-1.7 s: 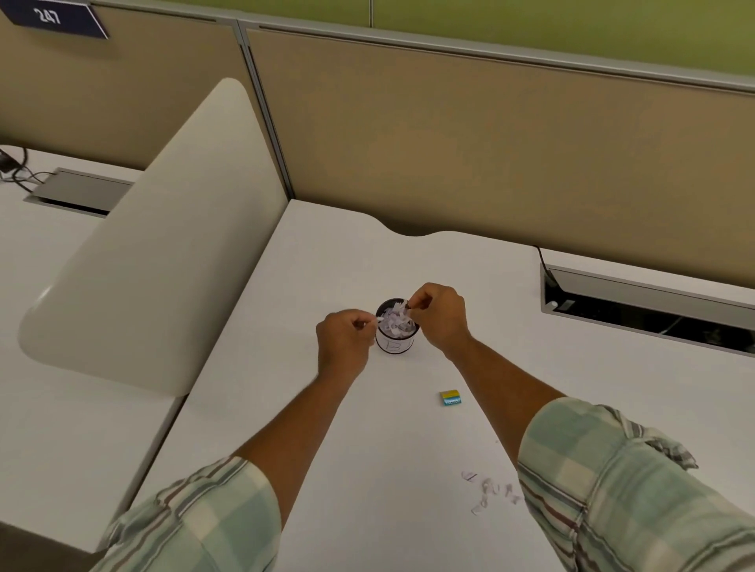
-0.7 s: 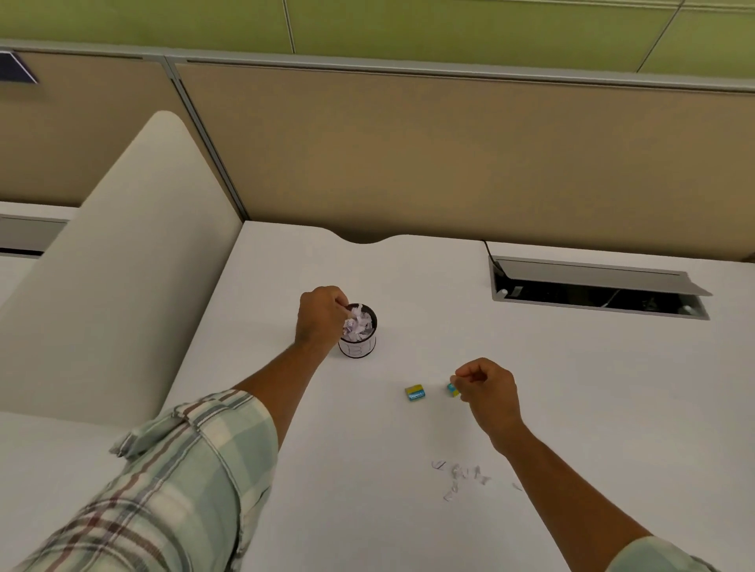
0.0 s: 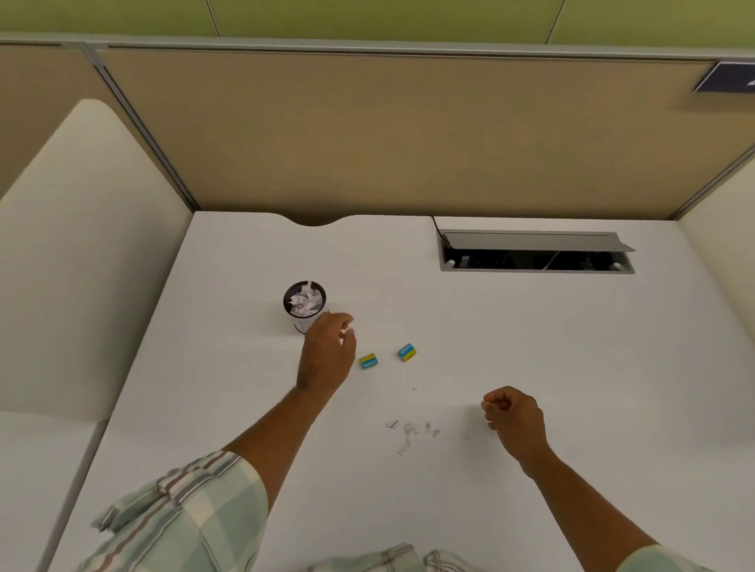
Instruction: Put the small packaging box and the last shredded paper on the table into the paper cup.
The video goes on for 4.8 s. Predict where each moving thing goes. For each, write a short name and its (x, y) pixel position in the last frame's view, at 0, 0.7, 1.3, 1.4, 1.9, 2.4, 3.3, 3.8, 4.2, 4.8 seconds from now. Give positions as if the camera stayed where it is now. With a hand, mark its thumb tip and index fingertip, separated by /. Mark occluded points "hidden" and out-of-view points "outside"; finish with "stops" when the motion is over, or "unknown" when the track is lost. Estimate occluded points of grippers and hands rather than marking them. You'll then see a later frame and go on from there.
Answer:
bunch of shredded paper bits: (412, 432) (416, 432) (413, 433) (413, 435) (416, 437) (421, 388) (302, 291) hidden hidden hidden
left hand: (347, 331)/(349, 323) (410, 454)/(396, 421) (414, 445)/(408, 420) (414, 442)/(413, 428) (406, 428)/(405, 431) (355, 406)/(360, 408) (257, 358)/(259, 360) (263, 322)/(263, 325) (286, 289)/(290, 290) (301, 297)/(298, 295)
right hand: (489, 408)/(485, 406) (450, 436)/(454, 422) (420, 434)/(418, 424) (420, 430)/(417, 430) (431, 433)/(432, 443) (420, 395)/(422, 397) (318, 289)/(308, 297) (314, 289)/(316, 289) (377, 344)/(385, 345) (418, 369)/(426, 371)

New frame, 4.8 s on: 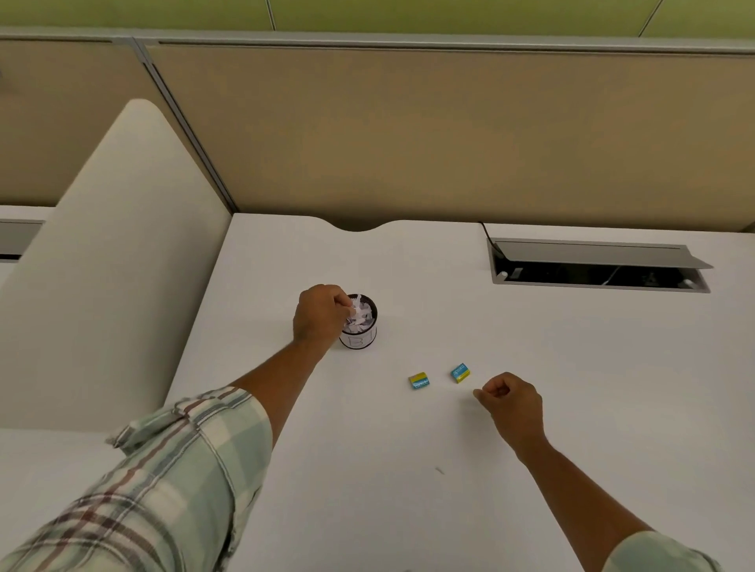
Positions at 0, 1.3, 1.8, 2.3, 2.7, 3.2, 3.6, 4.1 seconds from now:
left hand: (353, 314)/(351, 312) (432, 430)/(431, 414) (445, 472)/(441, 461) (430, 441)/(432, 446) (371, 343)/(375, 345) (340, 306)/(343, 307) (341, 299)/(345, 298) (410, 363)/(408, 360)
right hand: (477, 395)/(487, 398) (478, 414)/(472, 418) (506, 427)/(496, 427) (474, 426)/(478, 423) (404, 339)/(404, 341) (371, 293)/(369, 295) (378, 293)/(375, 295) (448, 332)/(448, 335)

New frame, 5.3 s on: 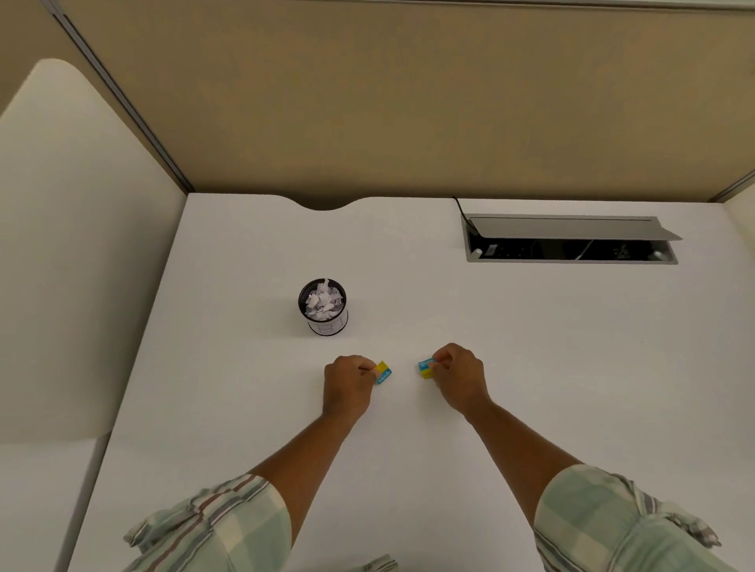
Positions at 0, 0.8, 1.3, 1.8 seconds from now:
small yellow and blue box: (382, 373) (309, 292) (319, 305) (318, 302)
small yellow and blue box: (426, 368) (331, 292) (331, 307) (331, 305)
left hand: (370, 373)/(374, 371) (301, 297)/(304, 297) (306, 302)/(303, 302) (310, 299)/(302, 293)
right hand: (438, 366)/(433, 363) (342, 291)/(339, 293) (341, 291)/(341, 292) (348, 289)/(348, 280)

